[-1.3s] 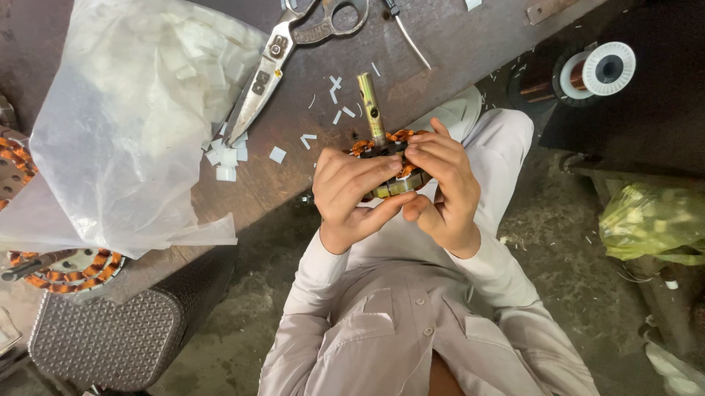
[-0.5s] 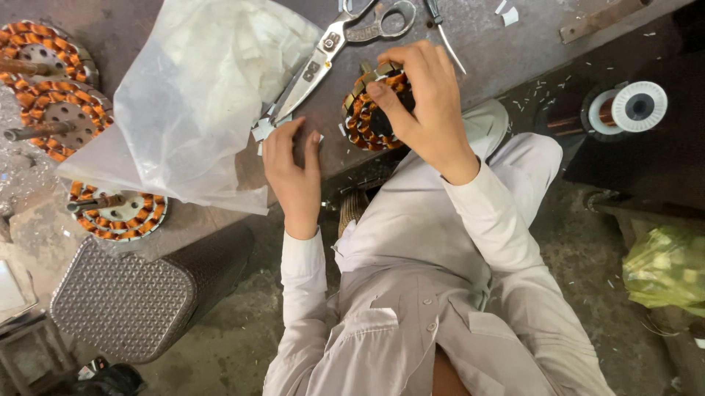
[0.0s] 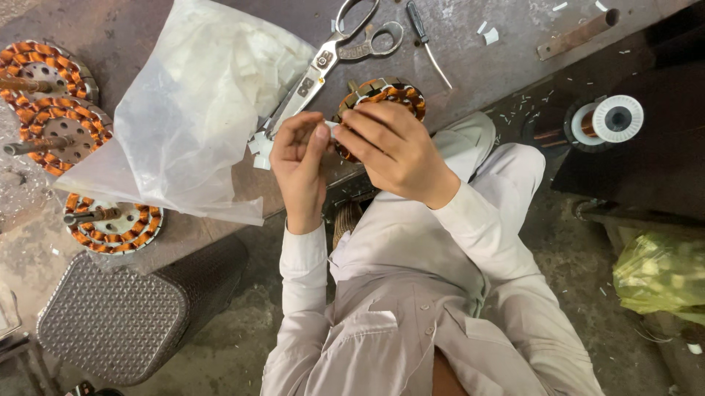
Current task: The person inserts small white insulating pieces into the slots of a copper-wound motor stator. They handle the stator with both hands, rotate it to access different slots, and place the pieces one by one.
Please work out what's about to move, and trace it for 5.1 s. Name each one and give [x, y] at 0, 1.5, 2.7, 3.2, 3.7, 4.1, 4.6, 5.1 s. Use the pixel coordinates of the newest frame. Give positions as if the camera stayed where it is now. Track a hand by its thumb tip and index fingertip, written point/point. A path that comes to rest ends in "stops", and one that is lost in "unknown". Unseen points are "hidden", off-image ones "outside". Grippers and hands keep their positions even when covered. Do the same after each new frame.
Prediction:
copper-wound stator with brass shaft: [381, 110] [394, 136] [383, 145] [383, 148] [389, 144] [386, 144] stops
small white insulating piece: [329, 129] [409, 146] [399, 152] [399, 158] [414, 155] [404, 155] [399, 147] [398, 149]
left hand: [321, 134]/[315, 120] [394, 155]/[387, 125] [392, 162]/[387, 131] [392, 164]/[389, 132] [392, 162]/[388, 130] stops
right hand: [360, 143]/[339, 129] [425, 151]/[418, 148] [418, 156]/[412, 156] [415, 161]/[407, 162] [427, 156]/[426, 159] [420, 159]/[414, 160] [416, 161]/[408, 155] [411, 169]/[404, 158]

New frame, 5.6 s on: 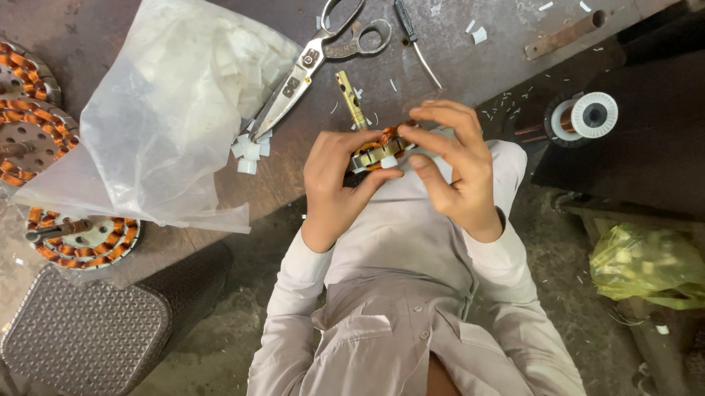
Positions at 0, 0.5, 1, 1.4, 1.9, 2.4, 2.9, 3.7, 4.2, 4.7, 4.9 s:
copper-wound stator with brass shaft: [377, 151] [379, 158] [380, 160] [359, 132] [362, 125] [359, 138] [363, 179] [164, 72] [50, 10] [94, 19] [94, 19]
small white insulating piece: [389, 162] [390, 180] [391, 181] hidden hidden hidden hidden hidden hidden hidden hidden
left hand: [402, 172]/[376, 133] [402, 179]/[377, 161] [405, 188]/[381, 167] [317, 146]/[320, 108] [326, 92]/[349, 91] [321, 101]/[342, 99] [321, 156]/[340, 149] unknown
right hand: [408, 158]/[406, 130] [389, 198]/[397, 147] [390, 211]/[402, 159] [396, 126]/[381, 101] [400, 106]/[377, 86] [389, 122]/[374, 100] [418, 99]/[384, 60] [358, 81]/[367, 75] [349, 75]/[360, 63] [480, 75]/[492, 69] outside

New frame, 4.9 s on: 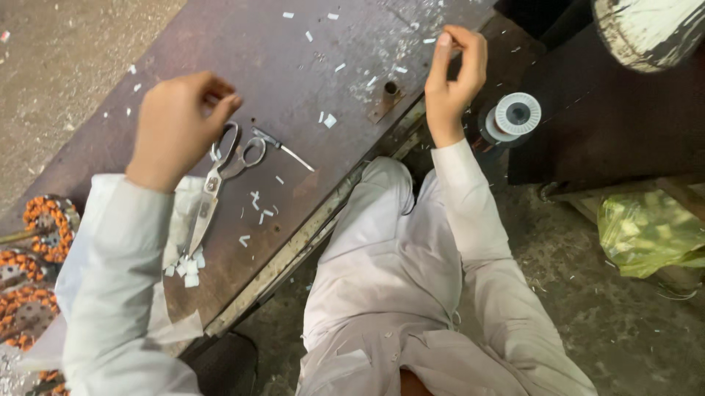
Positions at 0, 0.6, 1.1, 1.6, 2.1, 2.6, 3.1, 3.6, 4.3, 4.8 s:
copper-wound stator with silver shaft: hidden outside outside [464, 72] [290, 207] [292, 197] [284, 190] [270, 190] [278, 192] [286, 198]
left hand: [237, 100]/[227, 93] outside outside [439, 5]/[443, 24] [250, 181]/[279, 182] [239, 176]/[287, 179] [248, 191]/[244, 185] [269, 195]/[245, 191] [255, 219]/[234, 208] [225, 253]/[217, 246]
right hand: [432, 39]/[433, 34] [424, 57]/[435, 38] [426, 66]/[443, 44] [471, 33]/[449, 23] [280, 191]/[276, 176] [284, 175]/[282, 165] [283, 168]/[280, 158] [273, 186]/[265, 176] [285, 179]/[282, 166] [296, 183]/[290, 172]

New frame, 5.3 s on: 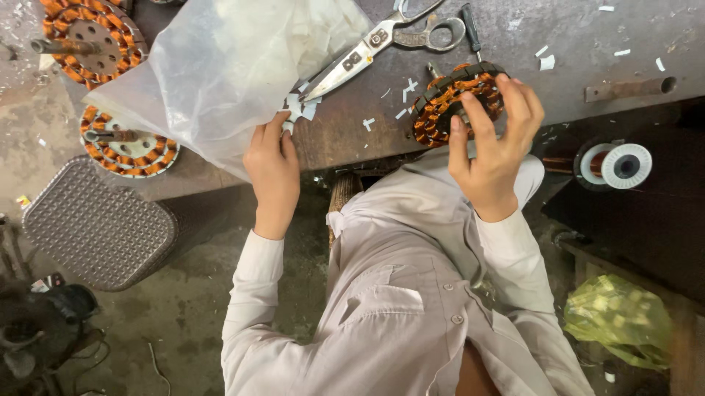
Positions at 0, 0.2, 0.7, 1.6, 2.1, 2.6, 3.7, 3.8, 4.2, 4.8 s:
copper-wound stator with silver shaft: [459, 106] [455, 105] [425, 112] [451, 108] [472, 127] [480, 133] [492, 134] [488, 136] [482, 151] [487, 138]
small white insulating piece: [287, 126] [285, 129] [340, 116] [482, 81] [490, 134] [492, 150] [508, 139] [492, 147] [484, 171] hidden
left hand: [286, 133]/[285, 112] [285, 137]/[278, 120] [317, 134]/[314, 123] [446, 99]/[445, 69] [466, 141]/[471, 108] [474, 153]/[481, 122] [485, 160]/[497, 120] [489, 163]/[491, 123] [489, 179]/[479, 147] [492, 153]/[494, 119]
right hand: [459, 119]/[466, 98] [451, 122]/[459, 98] [428, 130]/[428, 120] [491, 89]/[497, 80] [503, 142]/[502, 134] [505, 155]/[506, 152] [496, 155]/[505, 142] [502, 159]/[505, 143] [465, 188]/[500, 139] [480, 158]/[504, 118]

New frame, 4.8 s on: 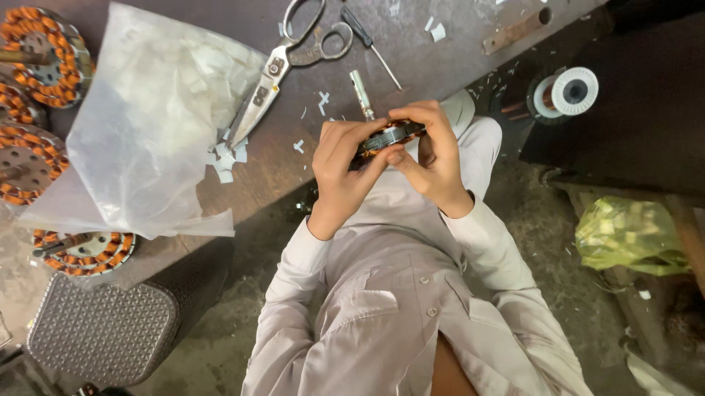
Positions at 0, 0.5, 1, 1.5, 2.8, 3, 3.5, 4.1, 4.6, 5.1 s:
copper-wound stator with silver shaft: [384, 140] [356, 125] [337, 130] [333, 132] [311, 112] [307, 115] [331, 112] [336, 111] [342, 126] [338, 127]
small white insulating piece: hidden hidden hidden [217, 172] [196, 183] [259, 148] [312, 69] [352, 104] [354, 135] [351, 129]
left hand: [396, 151]/[380, 123] [371, 132]/[349, 88] [349, 138]/[324, 132] [332, 139]/[315, 143] [206, 182]/[204, 178] [253, 148]/[247, 138] [317, 73]/[312, 62] [338, 109]/[331, 81] [348, 142]/[336, 114] [355, 139]/[342, 111]
right hand: [388, 159]/[398, 114] [379, 125]/[374, 109] [343, 144]/[350, 129] [332, 142]/[339, 134] [336, 101]/[330, 77] [330, 105]/[323, 81] [323, 68]/[318, 55] [372, 100]/[364, 97] [373, 135]/[365, 136] [372, 145]/[360, 134]

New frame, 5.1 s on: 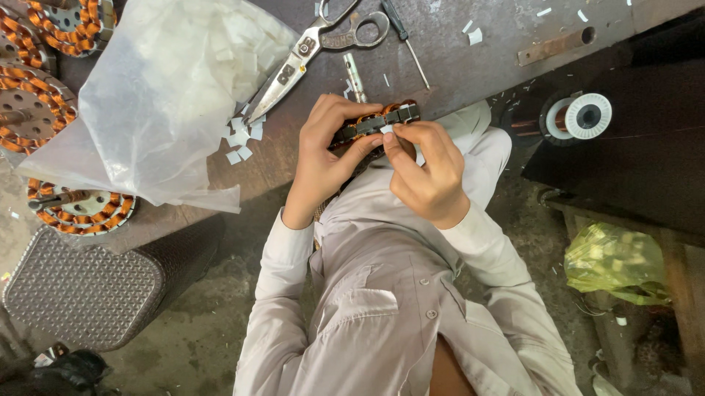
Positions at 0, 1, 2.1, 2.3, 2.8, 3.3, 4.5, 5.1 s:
copper-wound stator with silver shaft: [372, 124] [383, 128] [378, 139] [374, 152] [354, 153] [343, 147] [369, 142] [399, 128]
clear plastic bag of white pieces: [165, 101] [165, 101] [165, 101] [165, 101] [165, 101] [163, 76] [117, 90] [117, 90]
small white insulating piece: [387, 129] [400, 132] [388, 148] [378, 157] hidden hidden hidden hidden
small white insulating piece: hidden hidden hidden hidden hidden [217, 175] [378, 120] [415, 141]
left hand: [383, 139]/[375, 109] [394, 142]/[392, 109] [396, 154]/[377, 130] [391, 164]/[372, 146] [183, 158]/[115, 168] [27, 89]/outside [365, 130]/[355, 103] [404, 159]/[387, 115]
right hand: [399, 148]/[391, 135] [408, 139]/[407, 141] [394, 172]/[405, 124] [371, 175]/[389, 129] [359, 166]/[375, 126] [343, 150]/[362, 121] [376, 120]/[384, 114] [425, 139]/[429, 139]

